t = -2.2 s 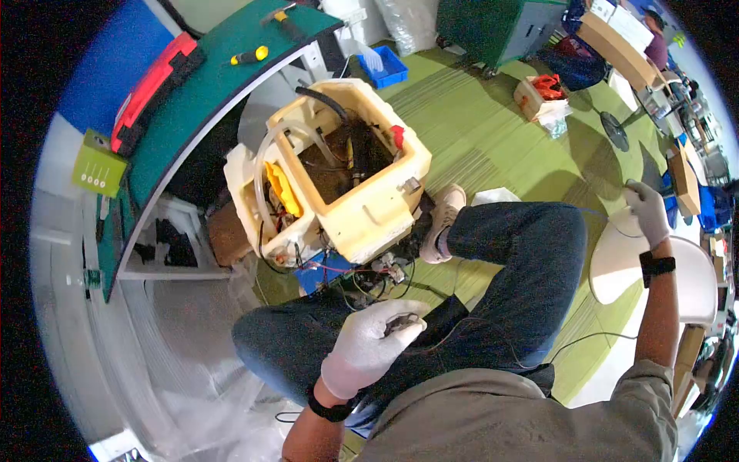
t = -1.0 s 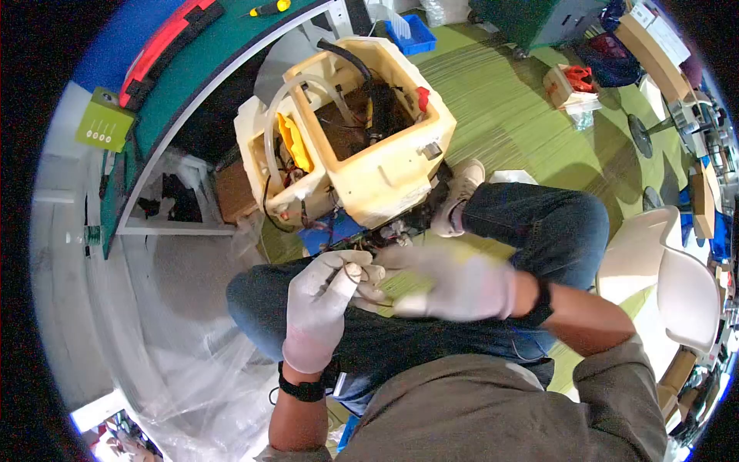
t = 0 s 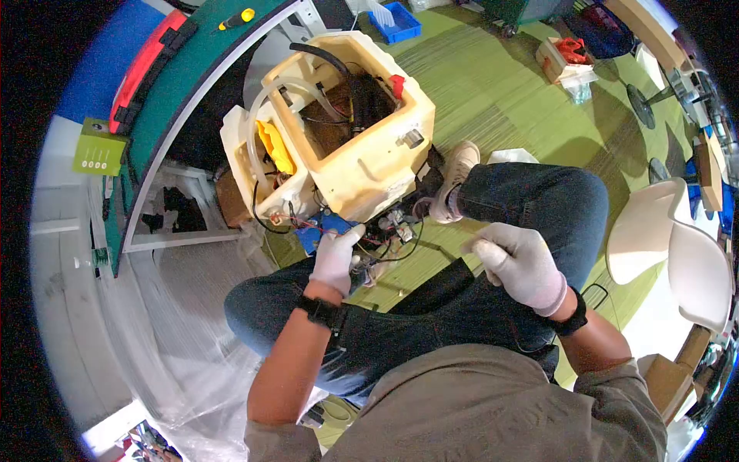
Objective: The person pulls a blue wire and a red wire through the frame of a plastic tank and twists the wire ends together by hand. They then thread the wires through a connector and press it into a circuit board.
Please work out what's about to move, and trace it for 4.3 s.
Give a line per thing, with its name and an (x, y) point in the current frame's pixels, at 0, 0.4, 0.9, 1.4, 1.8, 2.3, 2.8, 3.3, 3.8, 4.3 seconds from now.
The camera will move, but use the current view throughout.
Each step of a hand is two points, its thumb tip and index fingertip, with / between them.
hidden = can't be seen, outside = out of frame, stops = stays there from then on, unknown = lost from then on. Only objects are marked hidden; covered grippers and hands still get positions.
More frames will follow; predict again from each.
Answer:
red wire: (309, 225) (342, 250) (378, 354) (461, 211) (404, 234) (423, 317) (410, 340) (526, 367) (363, 324) (491, 331)
blue wire: (507, 253) (503, 253) (498, 255) (489, 282) (481, 303) (477, 244) (481, 253) hidden hidden hidden
left hand: (359, 227)/(360, 227) (408, 276)/(420, 283) (184, 356)/(220, 350) (339, 249)/(349, 262) (333, 298)/(328, 306) (399, 352)/(402, 345) (347, 394)/(352, 386) (470, 422)/(450, 421) (549, 391)/(529, 383) (552, 410)/(557, 391)
right hand: (472, 250)/(470, 251) (462, 253)/(461, 249) (454, 382)/(443, 366) (562, 197)/(564, 203) (430, 248)/(429, 237) (479, 312)/(482, 290) (610, 189)/(614, 198) (651, 234)/(647, 227) (519, 211)/(516, 195) (421, 289)/(422, 279)

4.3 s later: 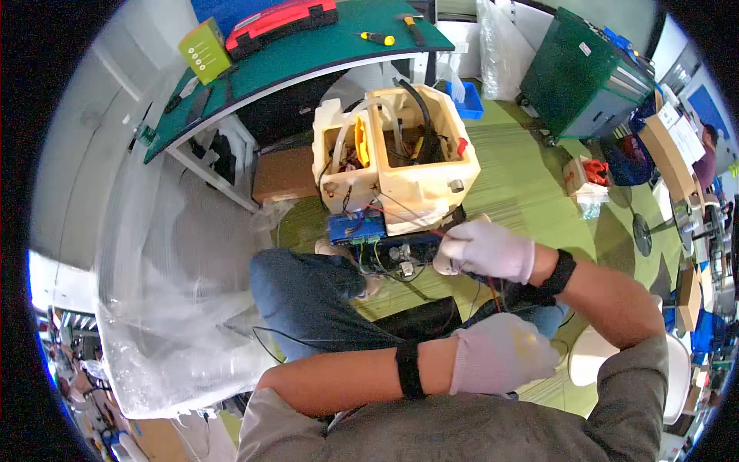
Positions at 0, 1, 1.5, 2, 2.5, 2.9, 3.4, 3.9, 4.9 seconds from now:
red wire: (494, 291) (455, 174) (446, 183) (455, 185) (469, 190) (518, 241) (484, 160) (481, 175) hidden
brown wire: hidden (531, 288) (533, 292) (535, 295) (557, 282) (655, 270) (657, 316) (636, 371) hidden
left hand: (528, 378)/(533, 361) (405, 181)/(417, 167) (412, 180)/(418, 177) (415, 178)/(417, 174) (413, 189)/(414, 173) (412, 191)/(412, 177) (413, 159)/(410, 156) (469, 152)/(467, 149) (482, 196)/(478, 194)
right hand: (449, 260)/(448, 259) (501, 172)/(502, 176) (481, 190)/(483, 193) (565, 164)/(569, 176) (574, 172)/(567, 165) (689, 206)/(683, 197) (716, 272)/(714, 264) (696, 333)/(696, 327) (539, 249)/(535, 236)

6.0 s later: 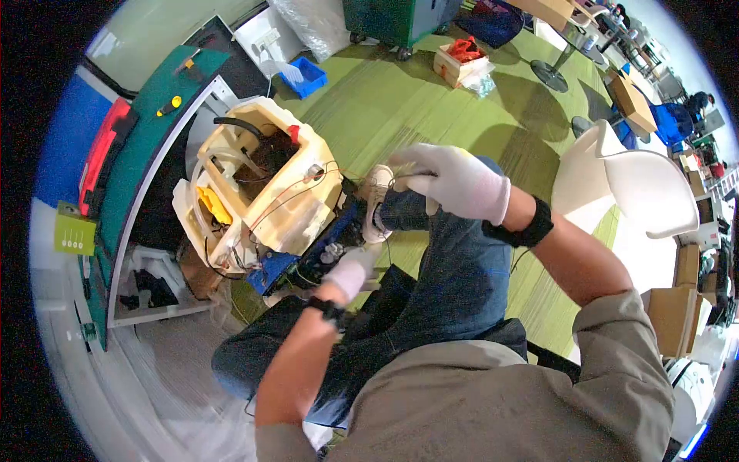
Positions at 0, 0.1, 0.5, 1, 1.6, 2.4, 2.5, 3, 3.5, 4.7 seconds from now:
blue wire: (479, 275) (479, 275) (378, 201) (398, 275) (346, 291) (317, 277) (322, 277) (409, 290) (341, 210) (326, 215)
brown wire: (398, 176) (394, 177) (392, 185) hidden hidden hidden hidden hidden (357, 267) (382, 303)
left hand: (380, 245)/(378, 257) (390, 238)/(392, 246) (390, 234)/(400, 227) (387, 301)/(388, 282) (250, 210)/(283, 213) (176, 221)/(186, 208) (189, 223)/(196, 214) (215, 244)/(231, 234) (307, 232)/(329, 223) (302, 232)/(321, 225)
right hand: (414, 181)/(398, 166) (420, 180)/(406, 169) (420, 166)/(409, 171) (409, 154)/(398, 168) (400, 339)/(403, 337) (433, 319)/(441, 318) (437, 314)/(445, 314) (512, 128)/(497, 133) (364, 213)/(356, 203) (382, 248)/(377, 217)

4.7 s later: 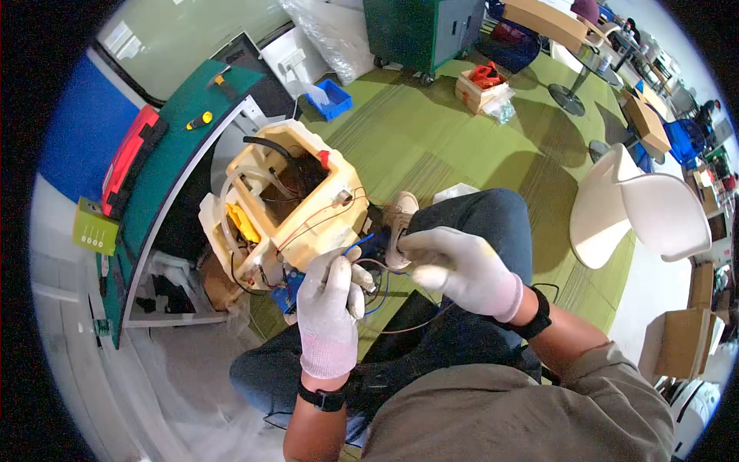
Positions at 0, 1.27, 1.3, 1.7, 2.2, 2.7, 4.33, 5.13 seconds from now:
blue wire: (359, 243) (384, 273) (384, 274) (397, 291) (383, 286) (327, 328) hidden hidden
brown wire: (410, 328) (413, 352) (413, 353) (407, 363) (400, 371) (331, 333) hidden hidden
left hand: (338, 259)/(356, 253) (365, 288)/(373, 284) (366, 290)/(374, 285) (383, 299)/(389, 292) (373, 310)/(379, 305) (291, 309)/(305, 302) unknown
right hand: (413, 277)/(408, 248) (395, 288)/(400, 285) (393, 289)/(397, 286) (399, 278)/(405, 289) (375, 298)/(383, 286) (340, 359)/(341, 329) unknown

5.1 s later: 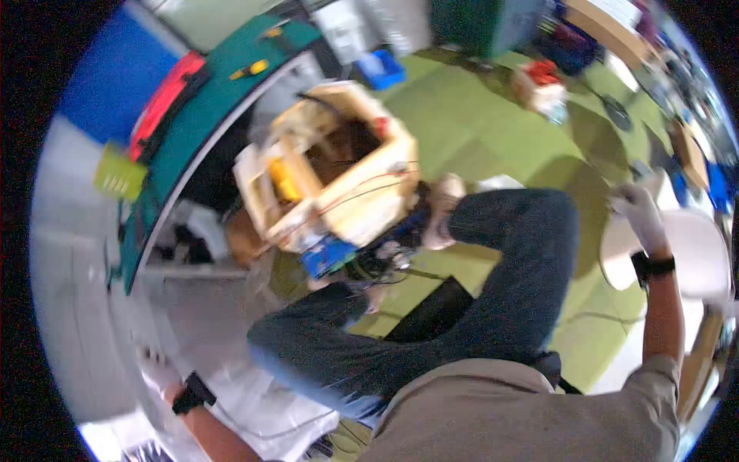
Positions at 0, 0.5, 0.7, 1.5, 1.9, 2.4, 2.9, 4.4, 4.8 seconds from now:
red wire: (364, 193) (364, 193) (364, 193) (364, 193) (364, 193) (364, 193) (364, 193) (440, 218) (346, 275)
blue wire: hidden (410, 287) (411, 240) (473, 170) (521, 217) (493, 251) (516, 345) (501, 158) (390, 262)
brown wire: hidden (408, 284) (411, 244) (516, 143) (508, 190) (617, 163) (633, 198) (506, 142) (396, 267)
left hand: (140, 348)/(142, 342) (386, 248)/(400, 238) (361, 223)/(371, 215) (365, 196)/(365, 175) (396, 282)/(386, 281) (361, 302)/(356, 311) (320, 362)/(321, 368) (441, 210)/(436, 203) (440, 313)/(435, 307)
right hand: (610, 199)/(609, 192) (411, 322)/(395, 292) (441, 261)/(433, 275) (577, 92)/(562, 91) (668, 131)/(657, 116) (663, 137)/(655, 127) (719, 171)/(707, 161) (515, 173)/(508, 189) (421, 277)/(425, 284)

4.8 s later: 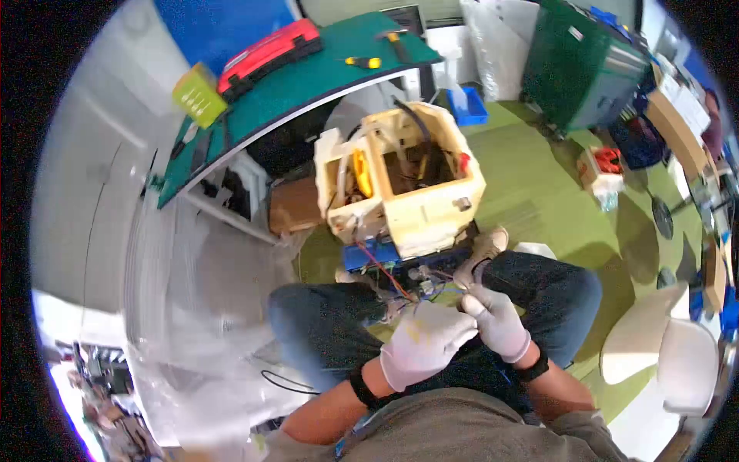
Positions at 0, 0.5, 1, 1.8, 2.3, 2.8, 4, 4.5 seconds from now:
red wire: (390, 277) (466, 350) (434, 352) (399, 299) (498, 344) (526, 298) (487, 259) (472, 234)
blue wire: (445, 277) (446, 327) (462, 323) (490, 311) (537, 331) (603, 273) (582, 253) hidden
brown wire: (448, 283) (471, 357) hidden hidden (539, 326) (605, 279) (587, 256) hidden
left hand: (472, 333)/(469, 327) (458, 361)/(451, 355) (443, 360)/(442, 355) (486, 338)/(480, 332) (506, 340)/(503, 332) (465, 280)/(466, 276) (419, 233)/(422, 233) (386, 235)/(393, 232)
right hand: (465, 299)/(463, 307) (480, 340)/(472, 350) (487, 338)/(477, 338) (512, 323)/(498, 330) (559, 344)/(558, 339) (605, 285)/(609, 290) (599, 251)/(596, 255) (588, 236)/(589, 247)

